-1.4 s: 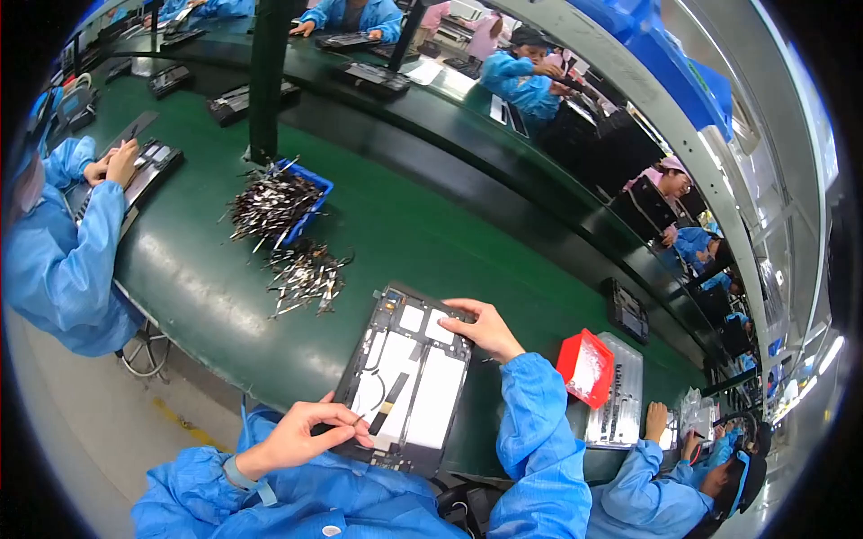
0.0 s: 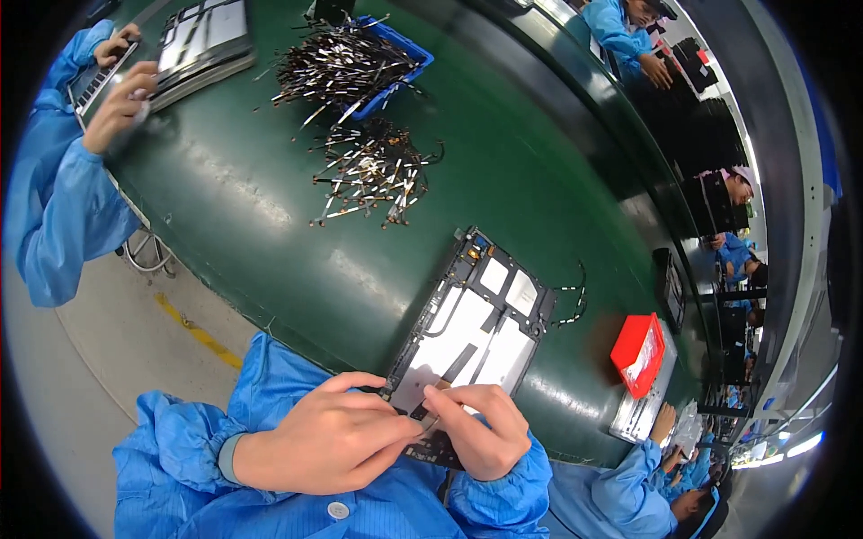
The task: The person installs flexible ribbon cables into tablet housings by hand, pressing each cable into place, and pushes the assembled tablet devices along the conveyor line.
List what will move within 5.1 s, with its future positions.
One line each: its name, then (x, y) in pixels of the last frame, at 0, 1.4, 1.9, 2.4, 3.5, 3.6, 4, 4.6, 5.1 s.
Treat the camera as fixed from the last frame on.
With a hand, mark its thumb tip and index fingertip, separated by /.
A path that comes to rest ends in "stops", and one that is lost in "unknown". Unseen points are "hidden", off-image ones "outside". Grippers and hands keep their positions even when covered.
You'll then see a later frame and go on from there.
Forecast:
black tablet housing with silver panels: (465, 344) (465, 344) (465, 344) (465, 344) (465, 344) (465, 344) (465, 344) (465, 344) (550, 307)
thin black ribbon cable: (429, 408) (447, 329) (443, 334) (445, 328) (446, 322) (447, 324) (447, 322) (448, 325) (525, 272)
left hand: (404, 446)/(414, 435) (382, 353)/(400, 342) (417, 391)/(421, 381) (423, 382)/(423, 369) (424, 384)/(416, 372) (424, 384)/(416, 372) (426, 383)/(420, 369) (375, 399)/(384, 343) (467, 324)/(475, 272)
right hand: (441, 417)/(432, 387) (434, 340)/(455, 301) (452, 328)/(459, 305) (454, 327)/(454, 315) (459, 311)/(464, 304) (458, 311)/(464, 306) (461, 342)/(472, 312) (530, 395)/(551, 364) (548, 403)/(604, 370)

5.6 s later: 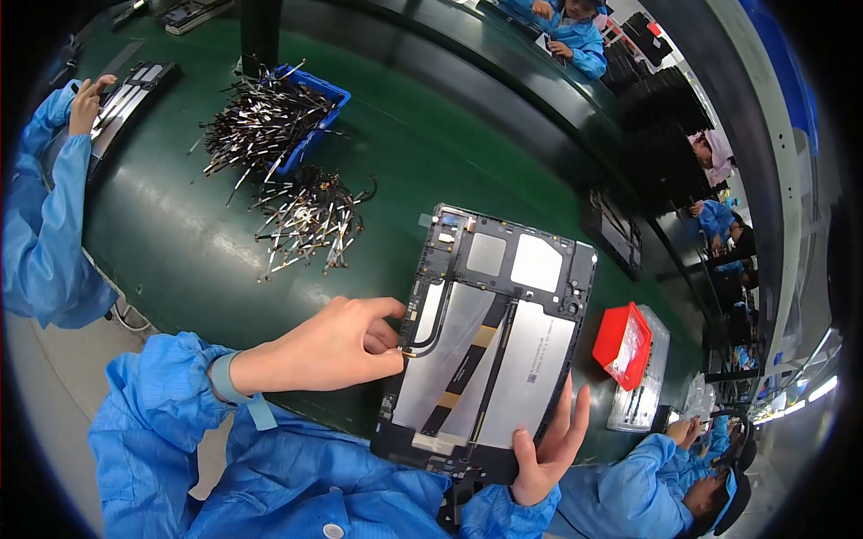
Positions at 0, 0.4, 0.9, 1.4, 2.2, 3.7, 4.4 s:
black tablet housing with silver panels: (485, 344) (486, 353) (565, 226) (507, 71) (444, 68) stops
black tablet housing with silver panels: (616, 232) (616, 232) (616, 232) (616, 232) (601, 191) (439, 349) (446, 352)
thin black ribbon cable: hidden hidden hidden hidden (546, 298) (528, 294) (573, 315)
left hand: (400, 359)/(401, 324) (386, 373)/(395, 339) (386, 289)/(394, 302) (418, 328)/(411, 336) (419, 332)/(415, 330) (374, 409)/(366, 346) (433, 359)/(453, 338)
right hand: (516, 432)/(582, 384) (513, 446)/(589, 396) (543, 261)/(570, 222) (501, 127)/(523, 114) (626, 204)/(621, 214) (538, 272)/(540, 267) (596, 293)/(595, 282)

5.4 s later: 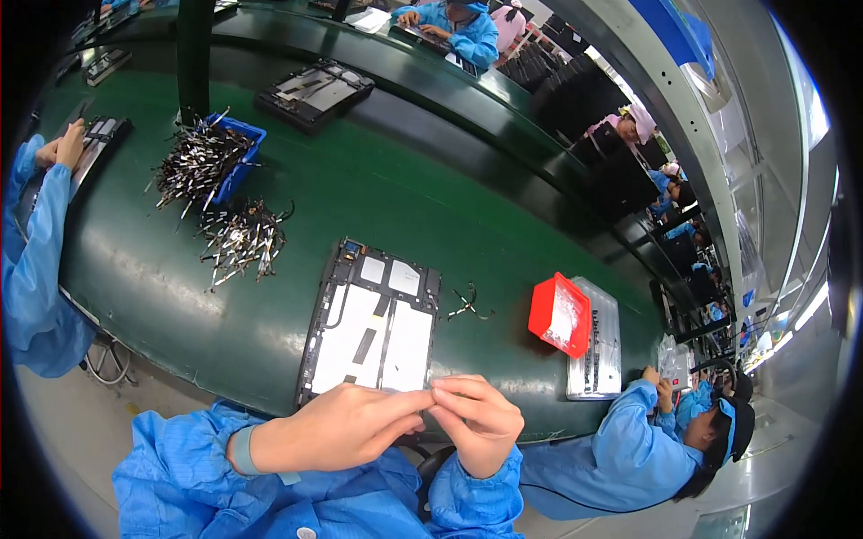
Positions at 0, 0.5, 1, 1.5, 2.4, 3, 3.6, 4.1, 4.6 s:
thin black ribbon cable: (430, 392) (401, 412) (377, 395) (354, 379) (351, 380) (346, 352) (351, 323) (328, 338) (348, 321)
left hand: (411, 423)/(429, 398) (398, 437)/(397, 421) (383, 435)/(384, 420) (353, 421)/(351, 412) (356, 416)/(355, 411) (329, 396)/(328, 383) (296, 355)/(308, 333) (297, 360)/(312, 341) (299, 351)/(310, 337)
right hand: (428, 408)/(432, 390) (406, 421)/(408, 410) (537, 366)/(535, 362) (572, 320)/(574, 313) (363, 384)/(355, 368) (358, 356)/(351, 335) (349, 329)/(355, 297) (347, 328)/(352, 291) (345, 326)/(353, 287)

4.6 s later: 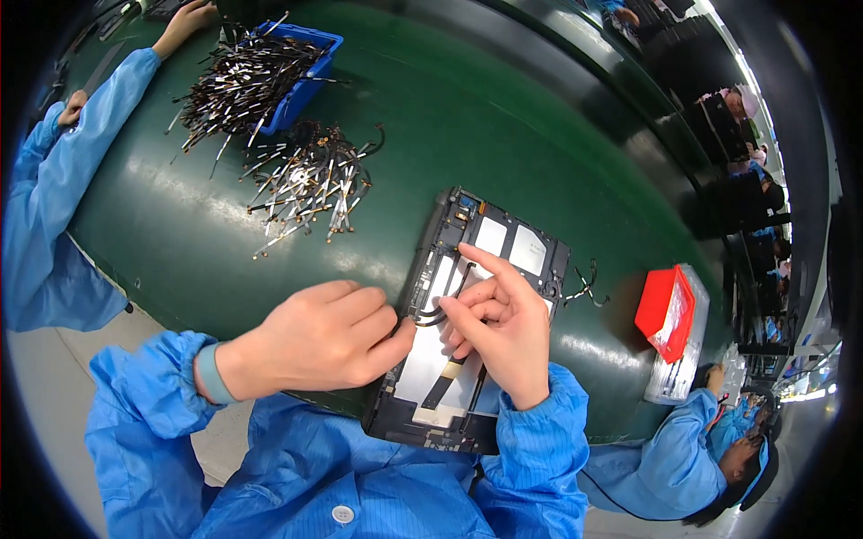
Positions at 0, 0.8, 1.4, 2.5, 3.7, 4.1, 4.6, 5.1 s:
black tablet housing with silver panels: (472, 321) (472, 321) (472, 321) (472, 321) (472, 321) (472, 321) (478, 326) (530, 295)
thin black ribbon cable: (450, 302) (442, 303) (442, 305) (444, 297) (448, 293) (449, 287) (447, 292) (515, 246)
left hand: (380, 336)/(397, 319) (380, 325)/(397, 321) (410, 375)/(407, 371) (422, 357)/(417, 349) (422, 357)/(411, 353) (425, 354)/(413, 350) (412, 392)/(419, 351) (411, 342)/(434, 262)
right hand: (444, 305)/(459, 252) (441, 311)/(456, 245) (446, 304)/(456, 255) (457, 284)/(458, 265) (460, 270)/(467, 261) (453, 327)/(457, 290) (545, 344)/(562, 302) (590, 363)/(623, 315)

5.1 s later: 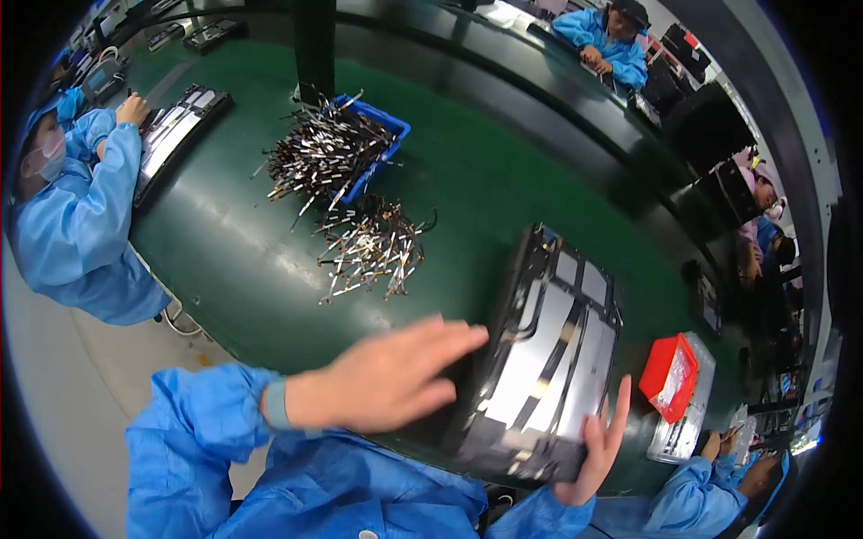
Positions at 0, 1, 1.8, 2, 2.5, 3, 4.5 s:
black tablet housing with silver panels: (543, 357) (531, 130) stops
thin black ribbon cable: hidden hidden (482, 238) (527, 278) (541, 308) (522, 309) (533, 327)
left hand: (445, 386)/(470, 324) (430, 332)/(441, 269) (444, 299)/(454, 249) (473, 296)/(488, 291) (516, 320)/(522, 320) (510, 335)/(519, 326) (502, 336)/(510, 331)
right hand: (590, 415)/(623, 376) (430, 174)/(426, 153) (487, 233)/(485, 224) (512, 290)/(510, 281) (533, 329)/(540, 314) (524, 336)/(529, 322) (666, 384)/(670, 377)

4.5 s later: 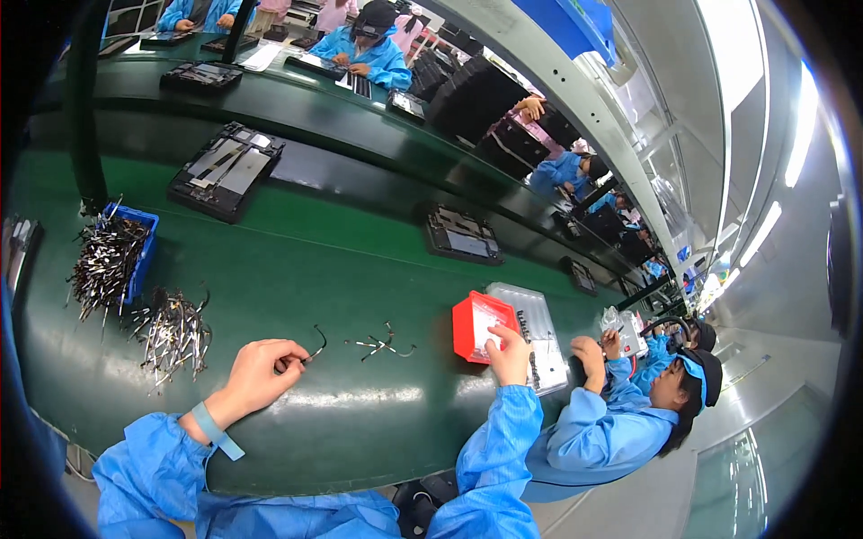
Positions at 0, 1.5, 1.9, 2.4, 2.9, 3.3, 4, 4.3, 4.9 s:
black tablet housing with silver panels: (462, 234) (462, 234) (462, 234) (424, 222) (406, 214) (350, 275) (325, 414) stops
thin black ribbon cable: (320, 346) (324, 350) (329, 350) (332, 351) (330, 345) (280, 317) (325, 507) (312, 467) (290, 414)
small bunch of ribbon cables: (382, 345) (382, 345) (380, 331) hidden hidden hidden (415, 332) stops
left hand: (296, 365)/(303, 358) (298, 365)/(304, 360) (304, 369)/(309, 363) (306, 369)/(312, 364) (306, 361)/(311, 359) (267, 340)/(273, 340) (306, 521)/(310, 513) (299, 505)/(307, 487) (246, 437)/(256, 419)
right hand: (492, 335)/(493, 328) (398, 372)/(402, 354) (395, 347)/(393, 335) (383, 235)/(414, 220) (374, 234)/(399, 216) (349, 333)/(357, 293) (380, 496)/(375, 470) (328, 468)/(309, 455) (297, 406)/(292, 399)

